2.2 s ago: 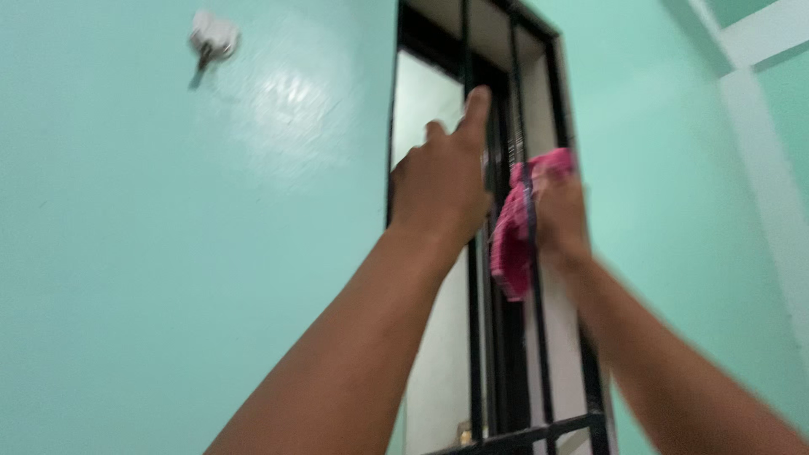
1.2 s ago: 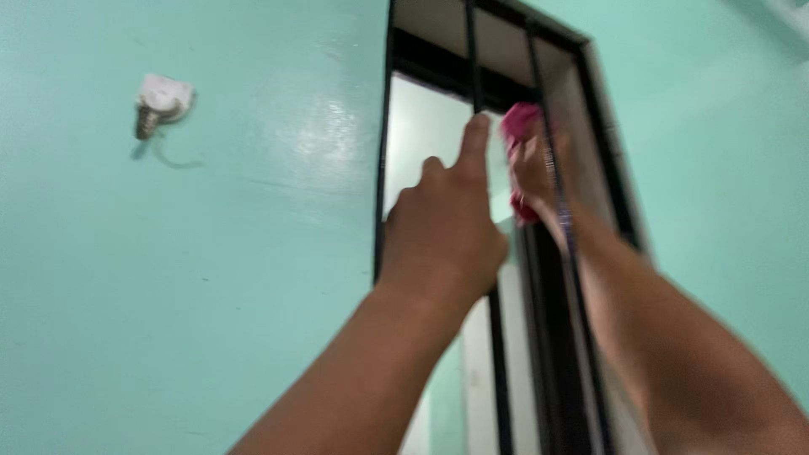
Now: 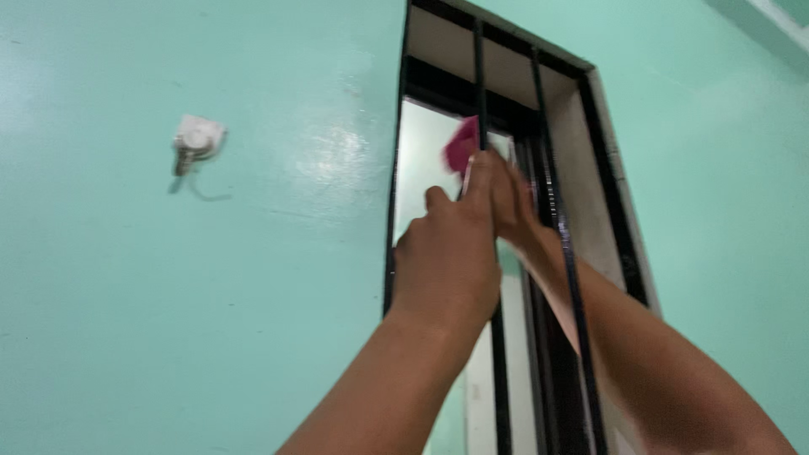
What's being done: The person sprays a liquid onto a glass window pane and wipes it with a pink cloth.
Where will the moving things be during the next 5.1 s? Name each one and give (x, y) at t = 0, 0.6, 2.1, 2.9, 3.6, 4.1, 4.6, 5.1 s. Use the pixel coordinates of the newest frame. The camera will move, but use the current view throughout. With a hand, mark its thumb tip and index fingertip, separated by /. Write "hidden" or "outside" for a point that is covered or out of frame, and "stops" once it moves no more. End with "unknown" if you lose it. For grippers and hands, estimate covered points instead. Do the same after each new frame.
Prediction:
pink cloth: (466, 149) (504, 216) (543, 306) (572, 284) (576, 341) (427, 352) (399, 290) (383, 271)
small spray bottle with black top and pink label: hidden hidden (409, 322) (414, 374) (391, 400) (383, 369) hidden hidden
left hand: (473, 252)/(474, 153) (472, 227)/(471, 139) (423, 318)/(384, 226) (426, 371)/(382, 283) (409, 402)/(359, 303) (393, 385)/(355, 300) (396, 370)/(351, 280) (395, 344)/(362, 297)
right hand: (462, 182)/(470, 163) (492, 250)/(504, 209) (542, 374)/(535, 288) (564, 306)/(578, 247) (589, 303)/(567, 295) (413, 375)/(392, 355) (398, 353)/(377, 301) (389, 321)/(372, 291)

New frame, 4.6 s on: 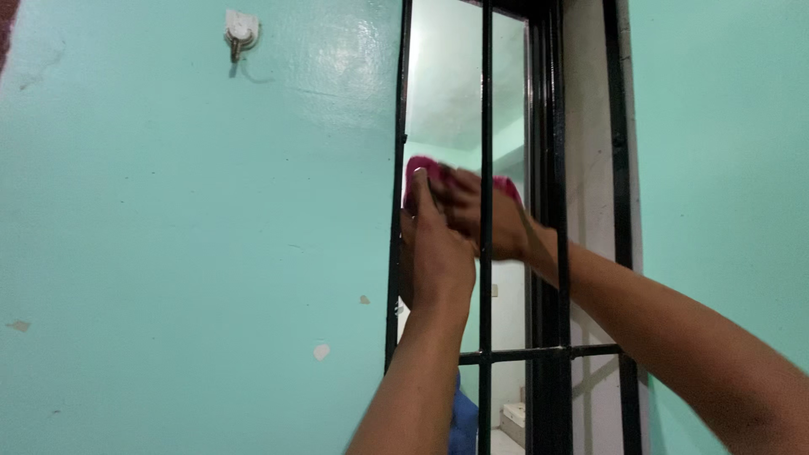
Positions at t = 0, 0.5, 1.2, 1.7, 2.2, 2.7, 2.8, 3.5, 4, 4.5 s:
pink cloth: (449, 181) (436, 167) (528, 178) (523, 132) (515, 203) (519, 190) (516, 212) (520, 98) (522, 243) (523, 41)
left hand: (450, 232)/(417, 171) (450, 215)/(423, 184) (446, 242)/(419, 181) (451, 249)/(419, 183) (446, 258)/(422, 194) (442, 260)/(415, 197) (439, 261)/(413, 199) (445, 265)/(423, 202) (443, 260)/(420, 198) (453, 272)/(430, 207)
right hand: (447, 226)/(431, 189) (440, 204)/(426, 182) (538, 203)/(526, 180) (502, 172)/(508, 139) (516, 227)/(510, 193) (518, 213)/(512, 173) (524, 230)/(515, 193) (516, 134)/(514, 85) (524, 270)/(523, 217) (518, 64)/(523, 26)

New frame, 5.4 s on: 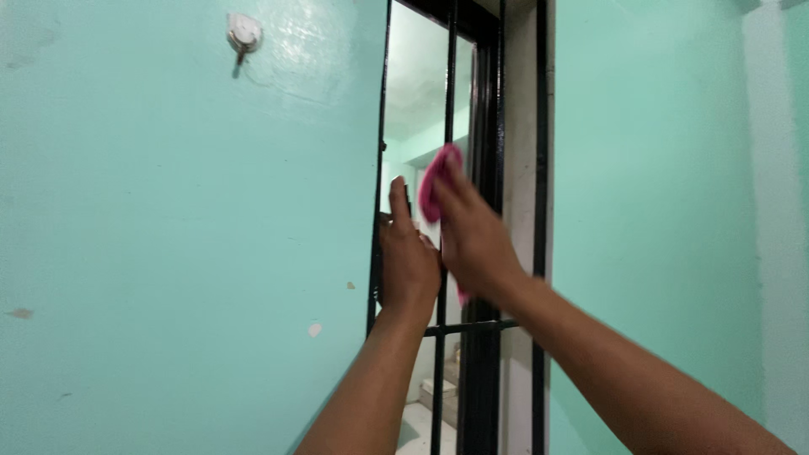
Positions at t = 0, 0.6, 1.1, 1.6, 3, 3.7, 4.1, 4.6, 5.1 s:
pink cloth: (440, 187) (480, 234) (520, 228) (586, 252) (549, 217) (554, 232) (549, 238) (534, 243) (482, 201)
small spray bottle with black top and pink label: (412, 231) (460, 229) (492, 219) (504, 209) (436, 247) (429, 257) (433, 255) (429, 250) (417, 244)
left hand: (421, 235)/(396, 179) (457, 218)/(454, 153) (497, 220)/(486, 143) (507, 212)/(495, 150) (442, 255)/(424, 181) (434, 261)/(421, 199) (437, 262)/(425, 200) (436, 253)/(421, 192) (421, 251)/(412, 191)
right hand: (446, 216)/(436, 177) (474, 206)/(462, 178) (524, 245)/(516, 228) (596, 268)/(587, 235) (547, 229)/(556, 199) (554, 244)/(562, 213) (551, 249)/(557, 220) (530, 245)/(534, 220) (458, 217)/(490, 180)

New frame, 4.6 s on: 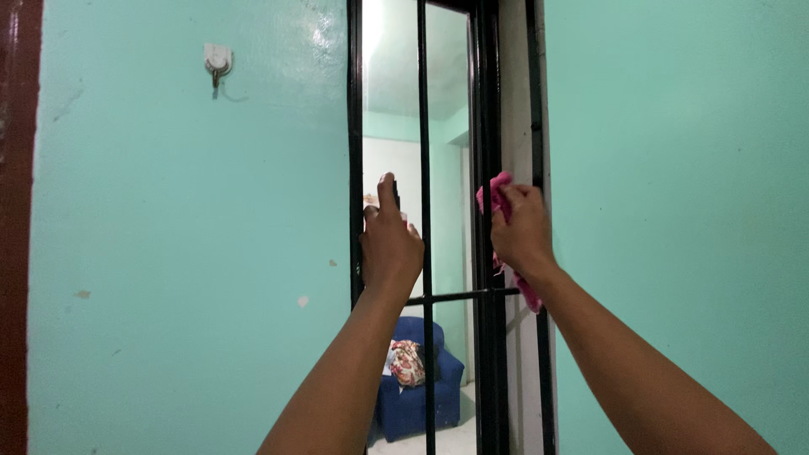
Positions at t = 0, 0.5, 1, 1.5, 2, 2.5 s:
pink cloth: (502, 209) (461, 177) (448, 143) (402, 156) (383, 166) (421, 160)
left hand: (405, 225)/(387, 176) (397, 225)/(384, 176) (394, 235)/(382, 190) (393, 238)/(382, 186) (399, 238)/(382, 184) (387, 236)/(373, 183)
right hand: (497, 211)/(502, 188) (440, 193)/(466, 157) (435, 157)/(437, 134) (397, 185)/(395, 165) (387, 194)/(385, 175) (424, 169)/(419, 161)

